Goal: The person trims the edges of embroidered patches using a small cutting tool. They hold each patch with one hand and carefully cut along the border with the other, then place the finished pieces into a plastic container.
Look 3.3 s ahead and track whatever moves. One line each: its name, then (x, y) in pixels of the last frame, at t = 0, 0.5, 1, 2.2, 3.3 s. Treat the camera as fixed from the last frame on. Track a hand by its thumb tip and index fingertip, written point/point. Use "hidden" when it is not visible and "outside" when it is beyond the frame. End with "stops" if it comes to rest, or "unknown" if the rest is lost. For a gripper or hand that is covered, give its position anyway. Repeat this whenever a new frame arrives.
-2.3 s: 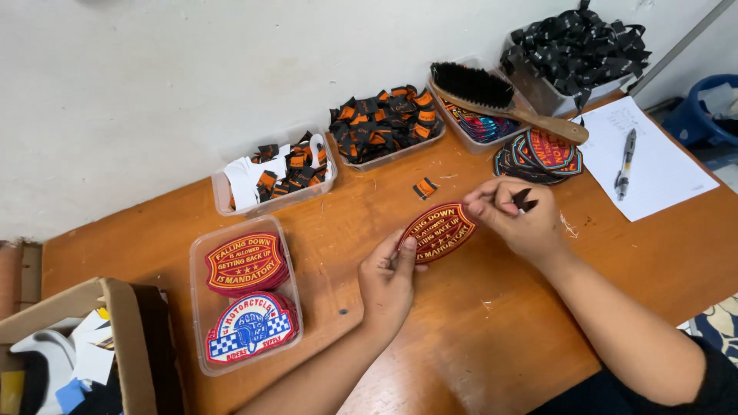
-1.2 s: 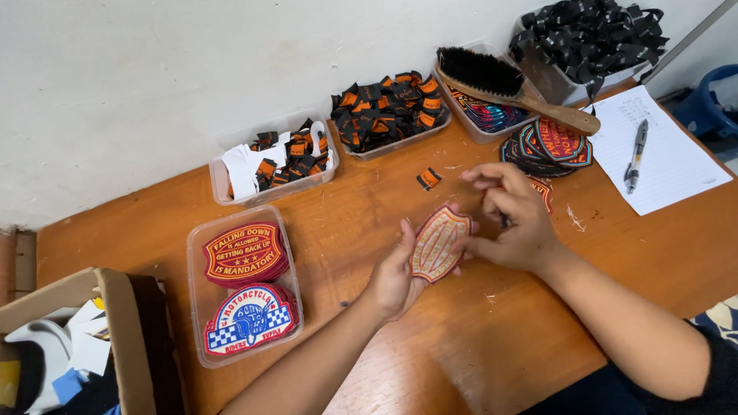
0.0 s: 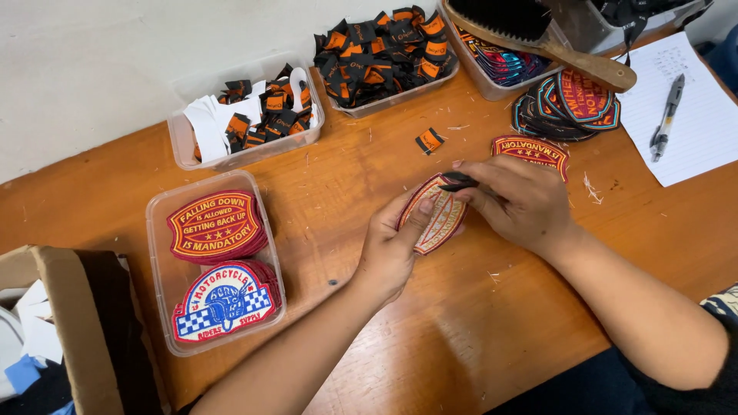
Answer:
black and white thread snips: (470, 184) (469, 182) (477, 182) (470, 188) (487, 181)
right hand: (456, 186)/(455, 167) (457, 185)/(456, 168) (457, 182)/(458, 166) (458, 190)/(467, 177) (472, 173)/(479, 188)

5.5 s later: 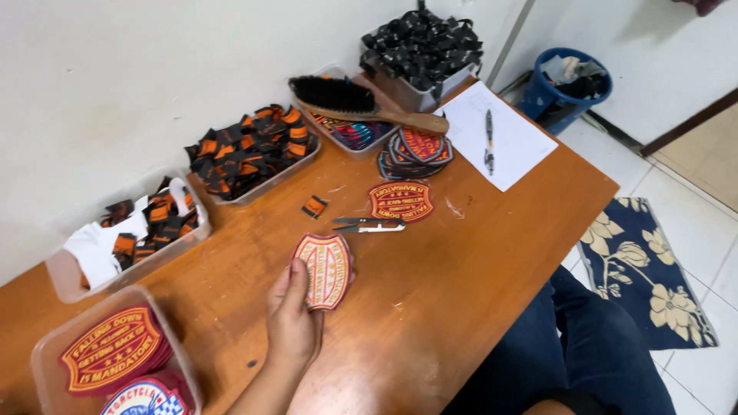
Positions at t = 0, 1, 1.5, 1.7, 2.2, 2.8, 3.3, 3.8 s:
black and white thread snips: (370, 225) (366, 196) (336, 245) (339, 246) (343, 244) (343, 247) (345, 250) (349, 241)
left hand: (298, 263)/(320, 247) (324, 257)/(328, 252) (327, 259)/(330, 252) (331, 258)/(332, 250) (330, 260)/(333, 250) (332, 261)/(331, 253) (335, 265)/(332, 260) (330, 264)/(326, 258)
right hand: (434, 404)/outside (365, 194)/(360, 204) (329, 250)/(318, 238) (333, 251)/(321, 239) (334, 246)/(324, 239) (334, 250)/(325, 241) (334, 259)/(336, 242) (339, 252)/(343, 234)

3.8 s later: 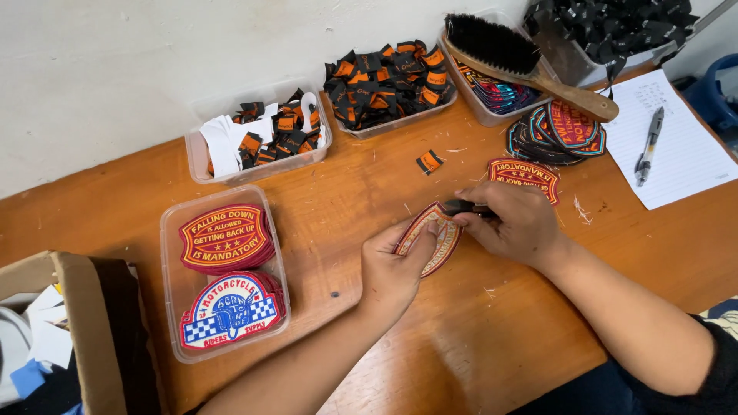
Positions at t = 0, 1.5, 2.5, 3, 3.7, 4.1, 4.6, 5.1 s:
black and white thread snips: (470, 209) (456, 215) (456, 221) (473, 227) (474, 227) (475, 228) (474, 227) (470, 220)
wooden brush with black bristles: (525, 70) (525, 70) (525, 70) (525, 70) (517, 83) (517, 83) (523, 70) (524, 85)
right hand: (454, 216)/(462, 199) (451, 217)/(447, 205) (446, 230)/(442, 204) (602, 106)/(618, 86) (542, 121)/(571, 110) (548, 118)/(563, 109) (557, 117)/(566, 104) (491, 204)/(495, 146)

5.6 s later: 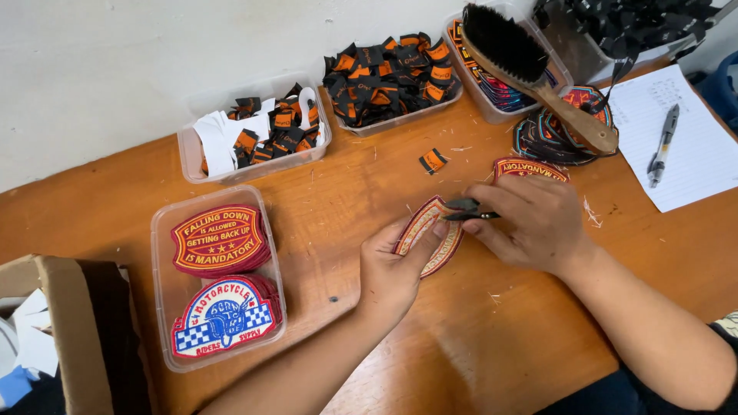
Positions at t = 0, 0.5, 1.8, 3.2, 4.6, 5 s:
red and gold embroidered patch: (430, 237) (434, 241) (439, 243) (447, 243) stops
black and white thread snips: (469, 211) (458, 215) (497, 193) (476, 235) (470, 218) (500, 196)
left hand: (445, 226)/(436, 213) (456, 229)/(445, 212) (453, 229)/(447, 217) (429, 221)/(455, 229) (449, 244)/(457, 209) (435, 231)/(443, 204)
right hand: (466, 221)/(468, 192) (461, 220)/(456, 203) (489, 195)/(474, 187) (452, 223)/(448, 217) (460, 217)/(454, 211) (498, 214)/(478, 200)

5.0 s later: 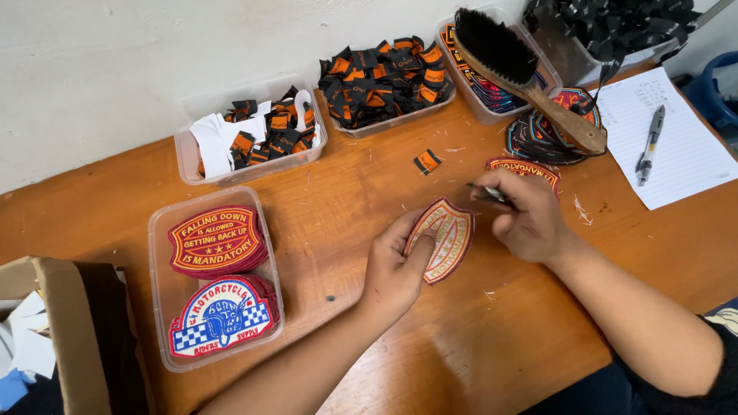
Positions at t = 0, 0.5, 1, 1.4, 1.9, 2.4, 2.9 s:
red and gold embroidered patch: (442, 241) (449, 253) stops
black and white thread snips: (494, 196) (471, 222) (467, 225) (467, 224) (466, 229) stops
left hand: (431, 231)/(438, 205) (457, 238)/(451, 218) (459, 241)/(455, 224) (458, 242)/(454, 222) (443, 243)/(446, 217) (445, 232)/(450, 223) (446, 229)/(451, 230)
right hand: (491, 214)/(472, 201) (481, 208)/(506, 211) (476, 211)/(497, 215) stops

